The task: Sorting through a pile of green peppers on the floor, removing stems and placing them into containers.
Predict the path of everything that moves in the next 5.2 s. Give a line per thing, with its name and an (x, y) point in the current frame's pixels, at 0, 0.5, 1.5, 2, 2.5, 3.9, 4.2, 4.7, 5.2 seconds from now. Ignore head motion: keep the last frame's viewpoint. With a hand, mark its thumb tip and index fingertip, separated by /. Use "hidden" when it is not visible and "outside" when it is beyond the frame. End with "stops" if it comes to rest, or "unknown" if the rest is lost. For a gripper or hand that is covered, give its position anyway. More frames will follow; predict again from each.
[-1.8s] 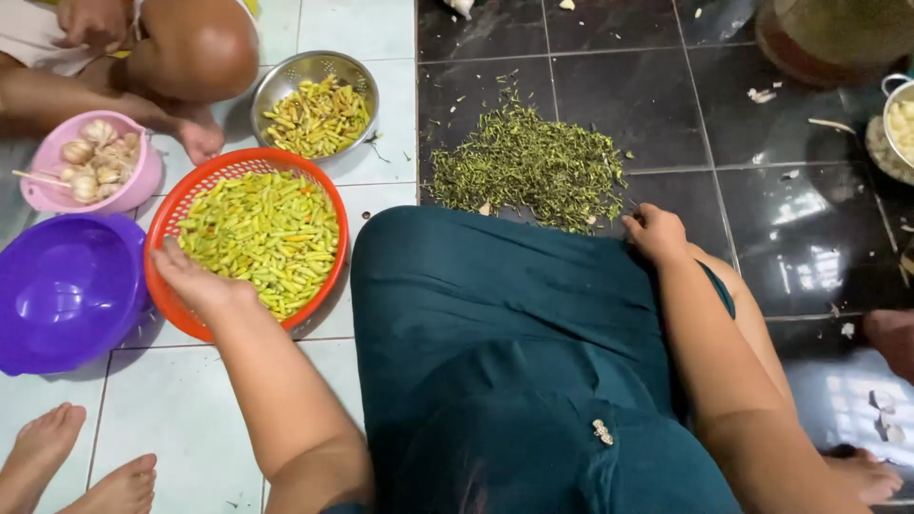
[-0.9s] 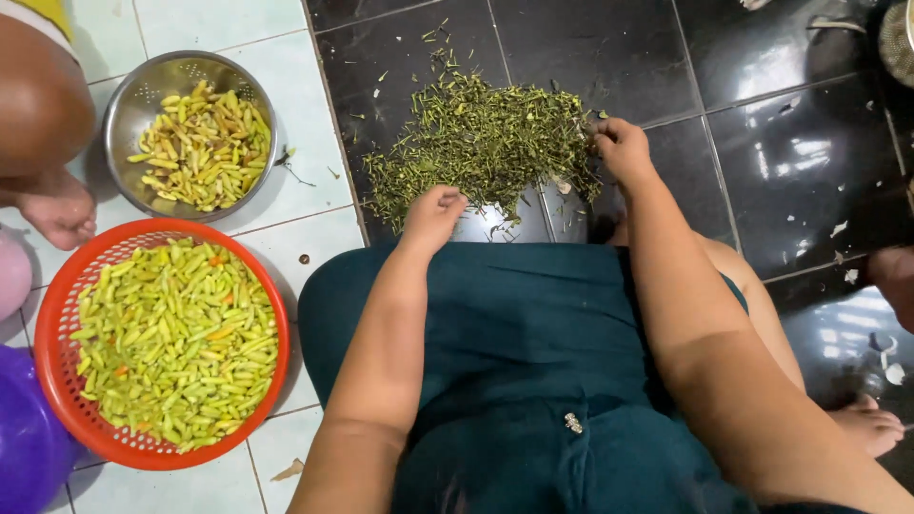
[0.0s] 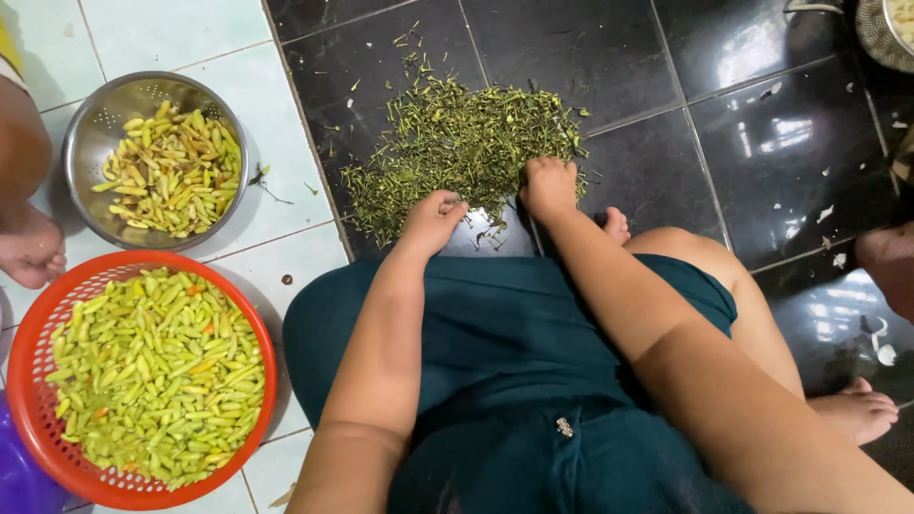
left hand: (468, 207)/(456, 201) (468, 203)/(460, 195) (440, 177)/(440, 178) (447, 179)/(447, 173) (475, 182)/(474, 180) (448, 179)/(458, 179) (466, 182)/(468, 181) (483, 188)/(483, 191) (467, 180)/(467, 186)
right hand: (527, 189)/(531, 174) (512, 177)/(508, 171) (516, 143)/(518, 126) (506, 152)/(509, 143) (482, 184)/(483, 178) (564, 151)/(568, 143) (529, 164)/(535, 165) (489, 193)/(495, 186) (503, 161)/(505, 159)

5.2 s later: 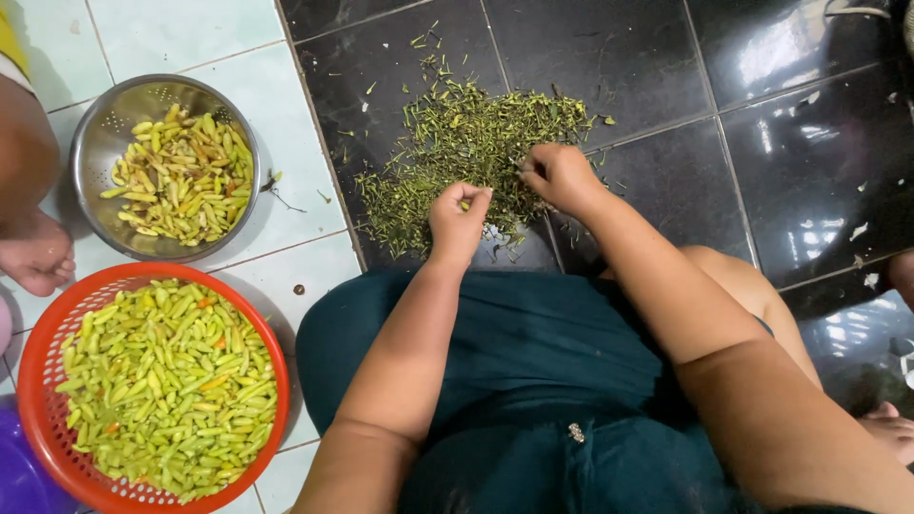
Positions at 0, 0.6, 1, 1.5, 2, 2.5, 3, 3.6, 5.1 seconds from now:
left hand: (487, 193)/(487, 198) (461, 188)/(467, 183) (464, 189)/(471, 186) (483, 191)/(487, 191) (481, 185)/(480, 196) (475, 190)/(473, 198) (465, 181)/(468, 192) (466, 190)/(474, 190) (478, 179)/(497, 183)
right hand: (524, 172)/(526, 170) (501, 186)/(491, 187) (529, 176)/(535, 164) (485, 186)/(490, 179) (483, 187)/(494, 194) (477, 183)/(497, 196) (530, 141)/(537, 121) (572, 127)/(580, 126) (529, 152)/(540, 157)

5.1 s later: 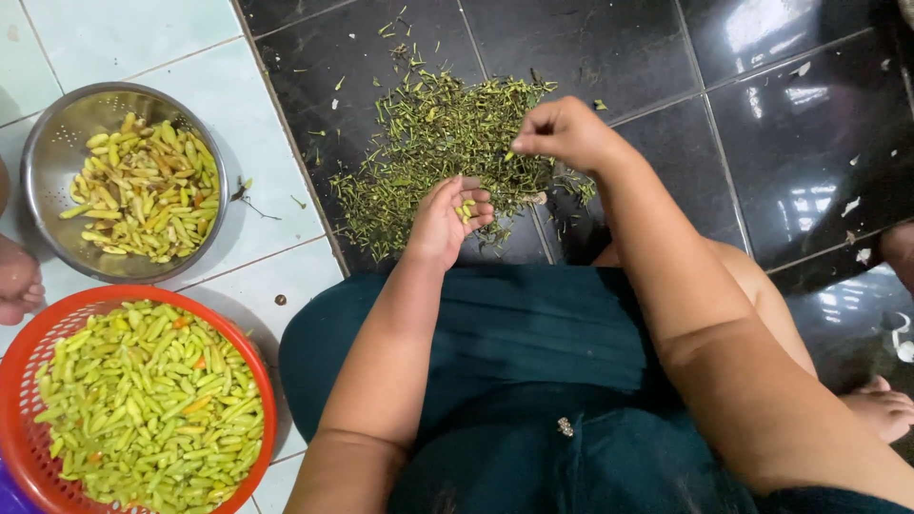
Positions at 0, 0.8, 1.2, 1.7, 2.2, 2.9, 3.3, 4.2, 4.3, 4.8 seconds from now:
handful of small green peppers: (464, 210) (463, 210) (464, 204) (461, 213) (451, 208) (436, 200) stops
left hand: (459, 179)/(479, 181) (448, 171)/(479, 181) (429, 164)/(479, 173) (470, 184)/(470, 183) (454, 181)/(453, 179) (436, 177)/(439, 170) stops
right hand: (511, 148)/(523, 153) (540, 135)/(547, 127) (503, 150)/(497, 141) (474, 189)/(470, 167) (507, 144)/(508, 133) (609, 114)/(609, 124) (559, 150)/(553, 133) (568, 116)/(561, 88) (559, 110)/(561, 105) (519, 96)/(524, 95)

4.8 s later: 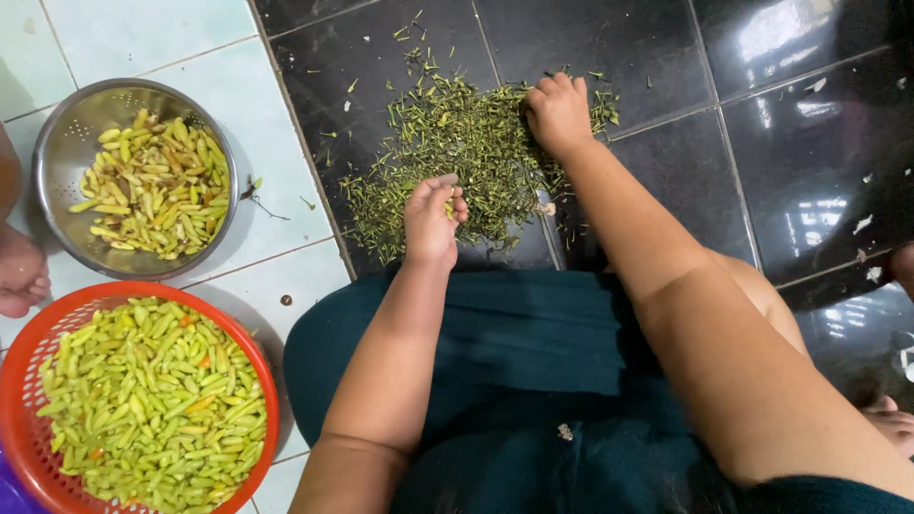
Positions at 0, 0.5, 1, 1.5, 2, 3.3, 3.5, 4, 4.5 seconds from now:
handful of small green peppers: (448, 208) (455, 211) (466, 220) (456, 215) (445, 209) (437, 202) stops
left hand: (449, 188)/(456, 178) (458, 187)/(466, 183) (475, 192)/(478, 203) (474, 194)/(475, 203) (447, 185)/(447, 188) stops
right hand: (532, 106)/(536, 105) (519, 197)/(517, 186) (484, 196)/(484, 193) (484, 191)/(494, 195) (542, 149)/(542, 126) (508, 200)/(501, 179) (508, 209)/(505, 204) (550, 153)/(538, 147) (591, 157)/(577, 156)

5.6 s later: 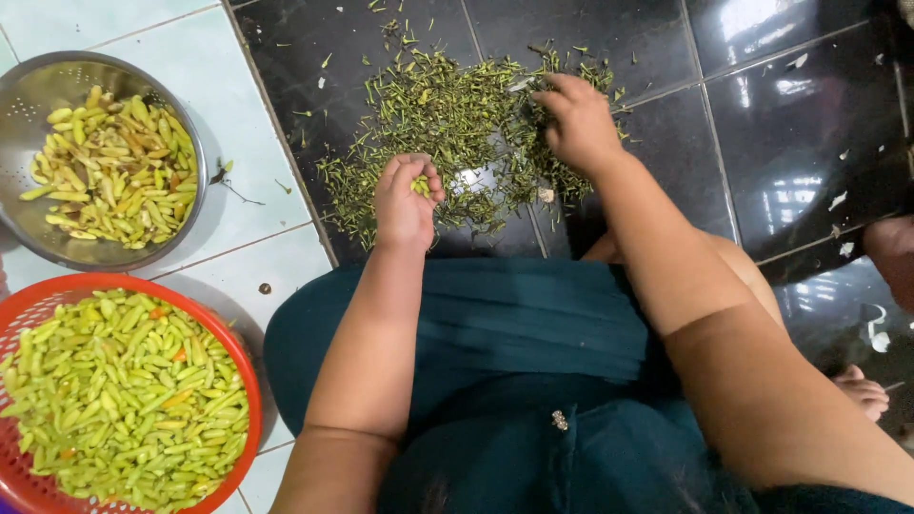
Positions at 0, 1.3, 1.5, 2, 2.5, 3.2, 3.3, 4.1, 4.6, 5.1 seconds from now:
pile of green pepper stems: (468, 136) (455, 137) (455, 137) (455, 137) (458, 134) (450, 135) (450, 135) (450, 135) (450, 135) (460, 133)
handful of small green peppers: (420, 186) (451, 203) (449, 200) (445, 194) (440, 188) (444, 195) (446, 195) (446, 194) (445, 194) (431, 189)
left hand: (420, 166)/(427, 162) (467, 172)/(467, 171) (473, 178)/(471, 178) (455, 173)/(455, 180) (439, 171)/(443, 168) (452, 168)/(456, 168) (455, 166)/(457, 162) (458, 169)/(456, 168) (452, 162)/(455, 165) (432, 170)/(438, 163)
right hand: (557, 127)/(533, 94) (475, 169)/(477, 160) (469, 175)/(477, 169) (481, 149)/(488, 151) (486, 100)/(483, 92) (480, 125)/(487, 119) (467, 139)/(470, 131) (449, 165)/(451, 156) (449, 150)/(458, 152) (498, 124)/(497, 115)

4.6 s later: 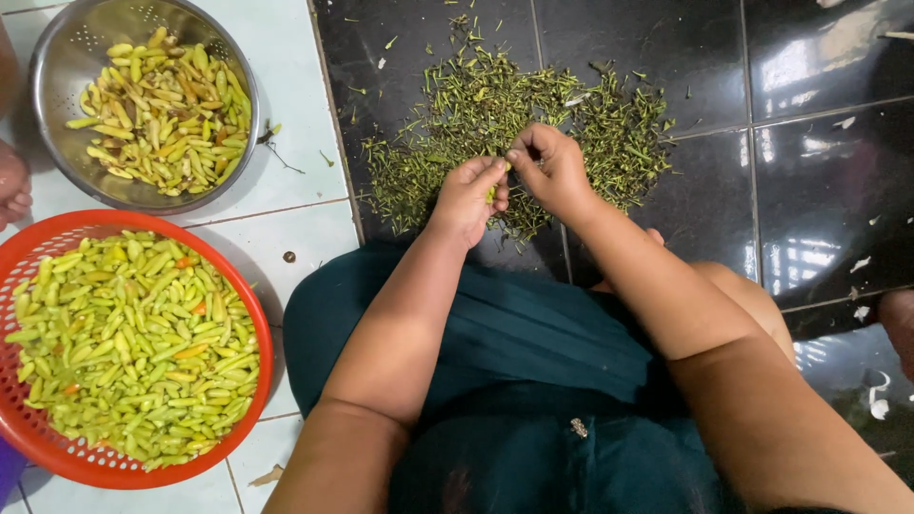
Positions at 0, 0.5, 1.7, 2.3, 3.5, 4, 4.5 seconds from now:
handful of small green peppers: (491, 193) (480, 185) hidden (469, 178) (497, 196) (483, 187) (468, 179)
left hand: (504, 162)/(506, 166) (484, 167)/(492, 160) (501, 162)/(499, 166) (466, 151)/(468, 154) (508, 168)/(509, 171) (538, 203)/(532, 199) (474, 144)/(474, 147)
right hand: (506, 150)/(514, 153) (550, 133)/(550, 124) (507, 162)/(515, 162) (452, 135)/(452, 82) (567, 169)/(572, 162) (537, 194)/(548, 195) (582, 151)/(585, 120)

